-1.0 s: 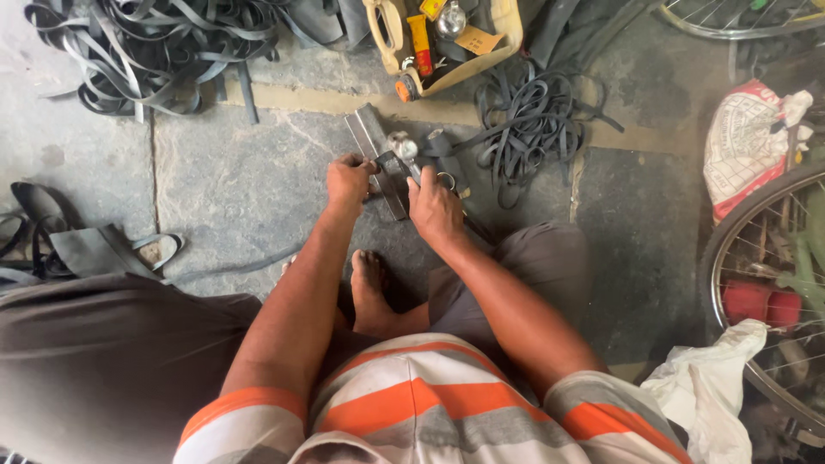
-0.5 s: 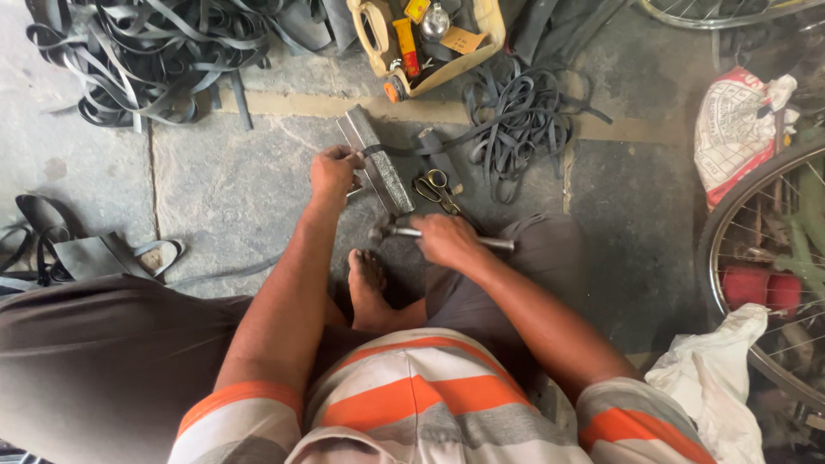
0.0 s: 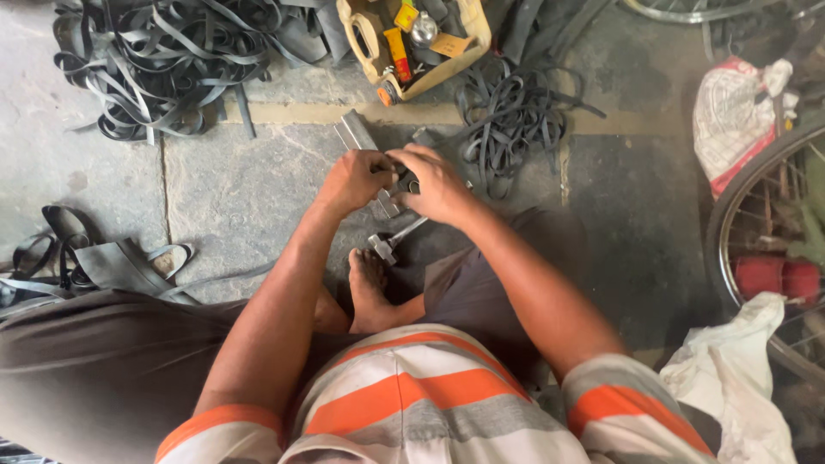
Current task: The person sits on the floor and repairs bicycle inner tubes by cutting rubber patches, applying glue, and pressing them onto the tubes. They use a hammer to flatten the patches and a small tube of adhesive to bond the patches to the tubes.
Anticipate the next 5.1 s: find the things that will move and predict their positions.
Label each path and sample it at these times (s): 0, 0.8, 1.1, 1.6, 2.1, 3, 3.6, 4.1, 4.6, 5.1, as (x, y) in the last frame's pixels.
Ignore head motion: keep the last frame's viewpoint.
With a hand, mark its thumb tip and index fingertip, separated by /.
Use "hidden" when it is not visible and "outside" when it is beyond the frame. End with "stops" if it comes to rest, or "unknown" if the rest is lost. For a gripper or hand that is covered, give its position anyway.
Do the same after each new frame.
long black rubber strip: (394, 171) (283, 187) (242, 203) (326, 250) (256, 214) (301, 269) (358, 221) (365, 197) (363, 205) (365, 214)
left hand: (390, 175)/(389, 172) (69, 232)/(72, 224) (74, 256)/(76, 234) (337, 271)/(326, 243) (58, 273)/(51, 268) (276, 275)/(275, 235) (353, 232)/(345, 209) (358, 205)/(363, 203) (355, 211)/(362, 205) (351, 233)/(372, 230)
right hand: (398, 193)/(394, 153) (516, 166)/(517, 166) (506, 165)/(507, 159) (343, 253)/(341, 242) (487, 179)/(485, 177) (315, 273)/(312, 264) (373, 210)/(371, 207) (375, 188)/(375, 187) (541, 147)/(553, 143) (537, 143)/(553, 138)

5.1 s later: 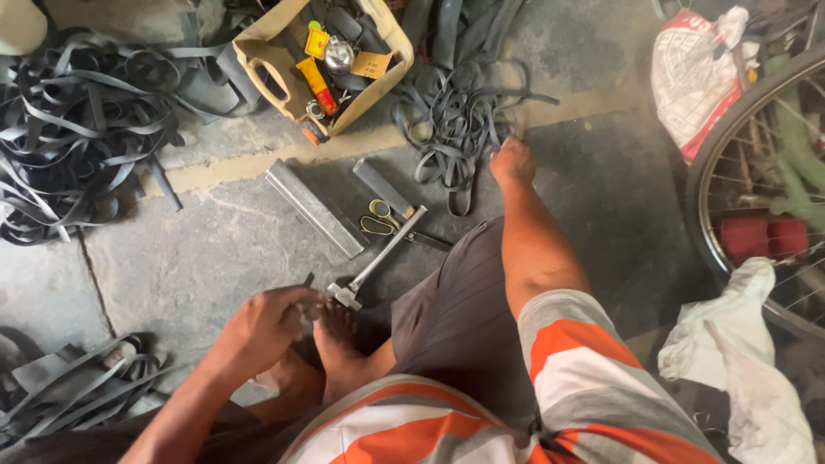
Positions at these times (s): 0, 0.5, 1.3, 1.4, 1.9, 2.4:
long black rubber strip: (307, 282) (345, 262) hidden hidden hidden hidden
black rubber strip: (494, 131) (492, 137) (402, 202) (398, 202) (411, 197) (429, 175)
left hand: (294, 309)/(318, 296) (334, 288)/(355, 278) (379, 250)/(368, 233) (372, 246)/(367, 244) (293, 245)/(297, 252) (320, 233)/(329, 233)
right hand: (488, 149)/(504, 140) (490, 152)/(499, 144) (390, 238)/(387, 228) (381, 248)/(383, 238) (530, 145)/(528, 138) unknown

